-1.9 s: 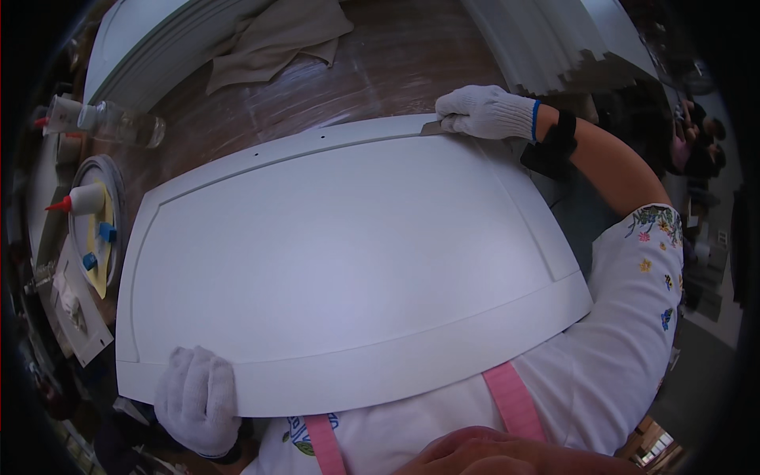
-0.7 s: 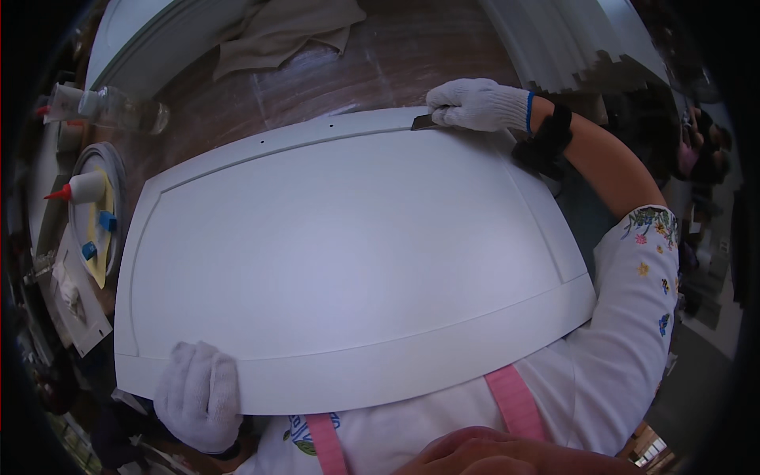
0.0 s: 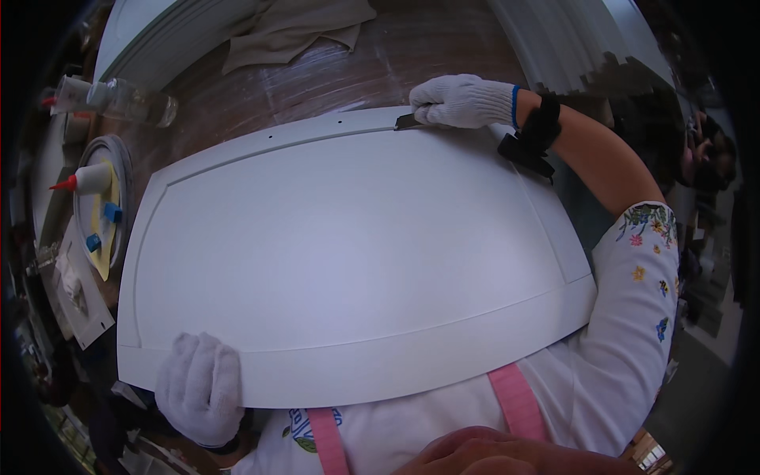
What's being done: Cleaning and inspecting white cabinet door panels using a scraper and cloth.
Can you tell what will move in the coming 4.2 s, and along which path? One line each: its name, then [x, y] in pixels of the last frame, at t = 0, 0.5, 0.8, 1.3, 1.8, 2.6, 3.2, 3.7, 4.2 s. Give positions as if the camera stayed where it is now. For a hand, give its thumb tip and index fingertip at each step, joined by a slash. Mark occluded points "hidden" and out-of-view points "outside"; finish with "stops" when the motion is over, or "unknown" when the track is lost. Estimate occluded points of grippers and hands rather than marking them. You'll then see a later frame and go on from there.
white cabinet door panel: [347, 249] [345, 250] [345, 249] [361, 245] [375, 248] [378, 250] [374, 248] [376, 252] [380, 255]
small metal scraper blade: [406, 121] [398, 122] [391, 123] [405, 46] [484, 121] [471, 120] [461, 120] [453, 124] [433, 130]
left hand: [225, 363]/[221, 351] [228, 364]/[224, 354] [228, 363]/[224, 353] [227, 365]/[221, 352] [241, 365]/[215, 345] [239, 367]/[216, 348] [238, 364]/[220, 348] [243, 372]/[222, 353] [253, 377]/[217, 340]
right hand: [422, 113]/[427, 120] [414, 115]/[418, 120] [403, 114]/[407, 119] [426, 50]/[423, 52] [501, 119]/[499, 121] [486, 118]/[487, 118] [476, 119]/[476, 119] [469, 123]/[471, 125] [448, 130]/[451, 141]

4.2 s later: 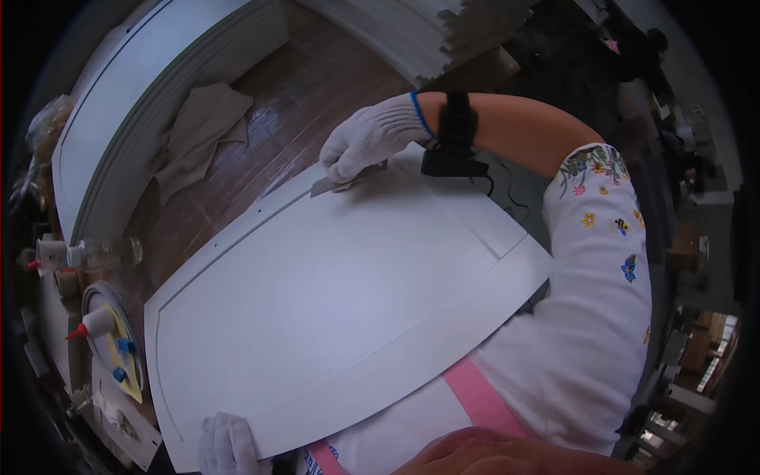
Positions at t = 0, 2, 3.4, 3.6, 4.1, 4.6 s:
white cabinet door panel: [332, 309] [311, 241] [301, 219] [276, 237] [288, 259] [273, 250]
small metal scraper blade: [325, 185] hidden [415, 174] [408, 167] [424, 143] [414, 121]
left hand: [271, 440]/[232, 419] [221, 354]/[204, 363] [226, 274]/[207, 265] [212, 341]/[197, 338] [220, 370]/[213, 363] [213, 355]/[199, 346]
right hand: [335, 178]/[348, 184] [403, 179]/[408, 178] [419, 158]/[412, 166] [415, 154]/[410, 146] [417, 125]/[414, 130] [409, 103]/[407, 105]

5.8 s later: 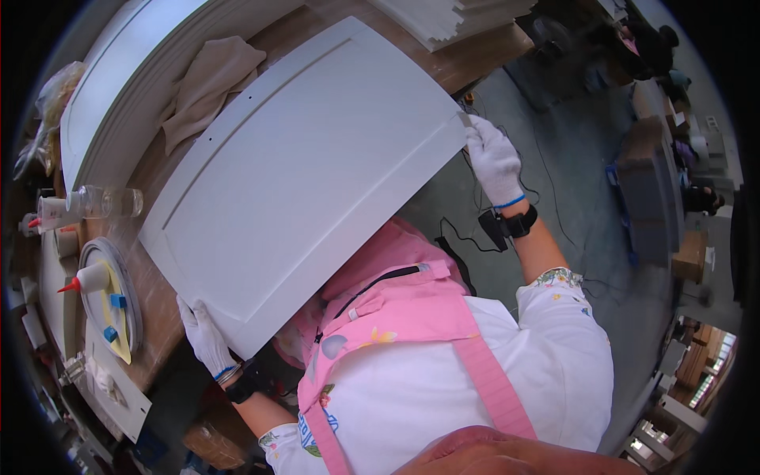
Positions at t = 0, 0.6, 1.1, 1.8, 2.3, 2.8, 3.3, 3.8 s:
white cabinet door panel: [309, 184] [289, 195] [257, 213] [235, 237] [231, 239] [238, 228] [230, 230] [230, 230]
small metal scraper blade: [464, 121] [432, 137] [344, 181] [283, 261] [251, 308] [173, 217] [164, 233] [152, 226]
left hand: [195, 300]/[181, 294] [202, 311]/[189, 304] [215, 337]/[220, 323] [225, 353]/[240, 331] [229, 343]/[239, 323] [224, 330]/[233, 317] [199, 310]/[196, 306] [205, 346]/[203, 339]
right hand: [468, 130]/[468, 119] [436, 157]/[432, 133] [364, 198]/[333, 181] [284, 317]/[262, 326] [254, 290]/[243, 299] [183, 204]/[181, 203] [173, 220]/[170, 219] [172, 231]/[158, 235]

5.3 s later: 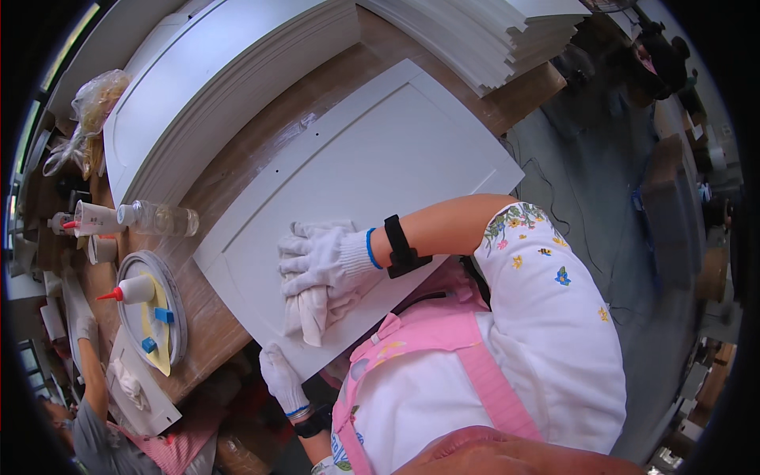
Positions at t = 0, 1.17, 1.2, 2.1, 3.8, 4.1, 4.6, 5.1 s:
white cabinet door panel: [356, 202] [368, 210] [368, 210] [353, 214] [354, 227] [307, 270] [303, 274] [312, 275]
beige wiping cloth: [316, 297] [548, 138] [549, 130] [443, 120] [259, 259] [310, 327] [346, 398] [320, 360]
left hand: [269, 344]/[279, 345] [261, 342]/[267, 336] [261, 340]/[267, 333] [280, 294]/[291, 281] [262, 371]/[284, 341] [265, 384]/[289, 347] [267, 390]/[289, 349] [265, 392]/[285, 352]
right hand: [319, 290]/[289, 288] [543, 140]/[549, 128] [548, 137]/[554, 125] [454, 141]/[449, 115] [252, 303]/[231, 274] [316, 324]/[302, 308] [347, 377]/[331, 391] [331, 377]/[306, 372]

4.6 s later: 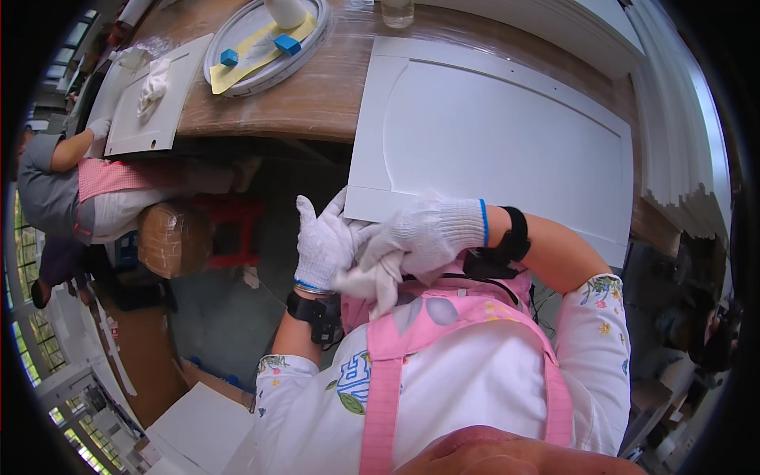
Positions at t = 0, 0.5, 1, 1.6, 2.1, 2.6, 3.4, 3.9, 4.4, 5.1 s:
white cabinet door panel: [493, 142] [497, 150] [533, 163] [531, 172] [526, 174] [538, 180] [541, 170] [545, 166] [551, 162] [561, 174]
beige wiping cloth: [378, 275] [392, 219] [427, 210] [609, 307] [599, 299] [614, 288] [615, 287] [621, 240] [550, 218] [550, 213]
left hand: [297, 194]/[361, 184] [292, 194]/[353, 183] [331, 188]/[345, 181] [332, 169]/[337, 164] [326, 166]/[328, 164] [336, 161]/[334, 160] [420, 153]/[396, 128] [455, 166]/[437, 126] [487, 173]/[485, 126] [488, 210]/[514, 172]
right hand: [405, 257]/[371, 254] [383, 243]/[366, 216] [399, 242]/[387, 217] [626, 297]/[621, 298] [617, 286]/[618, 281] [611, 278]/[620, 267] [621, 274]/[623, 265] [630, 234]/[639, 224] [519, 227]/[535, 197] [515, 204]/[521, 194]

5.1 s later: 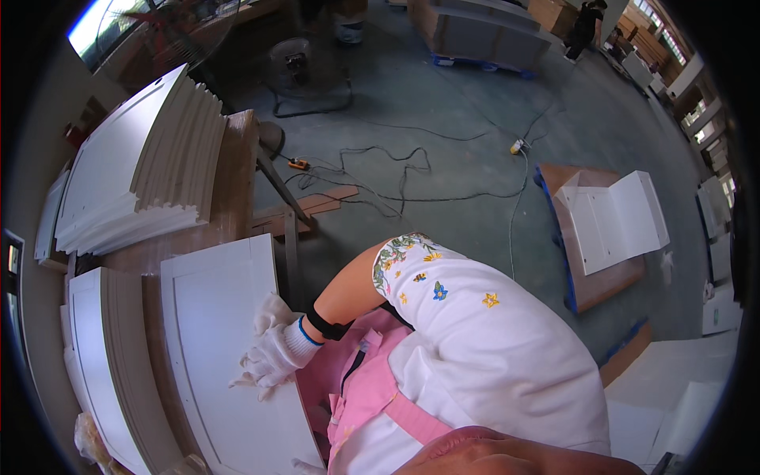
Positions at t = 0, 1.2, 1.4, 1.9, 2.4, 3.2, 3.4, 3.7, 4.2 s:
white cabinet door panel: [232, 362] [235, 376] [237, 398] [241, 409] [242, 401] [236, 392] [243, 401] [235, 400] [265, 375]
beige wiping cloth: [267, 338] [262, 348] [265, 370] [190, 299] outside [239, 444] [211, 395] [207, 272] [210, 277]
left hand: [290, 407]/[253, 407] outside outside outside outside/[318, 474] outside outside outside outside
right hand: [276, 381]/[267, 378] [275, 385]/[264, 396] [285, 364]/[262, 389] [196, 322]/[176, 301] outside [247, 436]/[242, 448] [218, 378]/[206, 388] [206, 267]/[187, 260] [231, 277]/[209, 275]

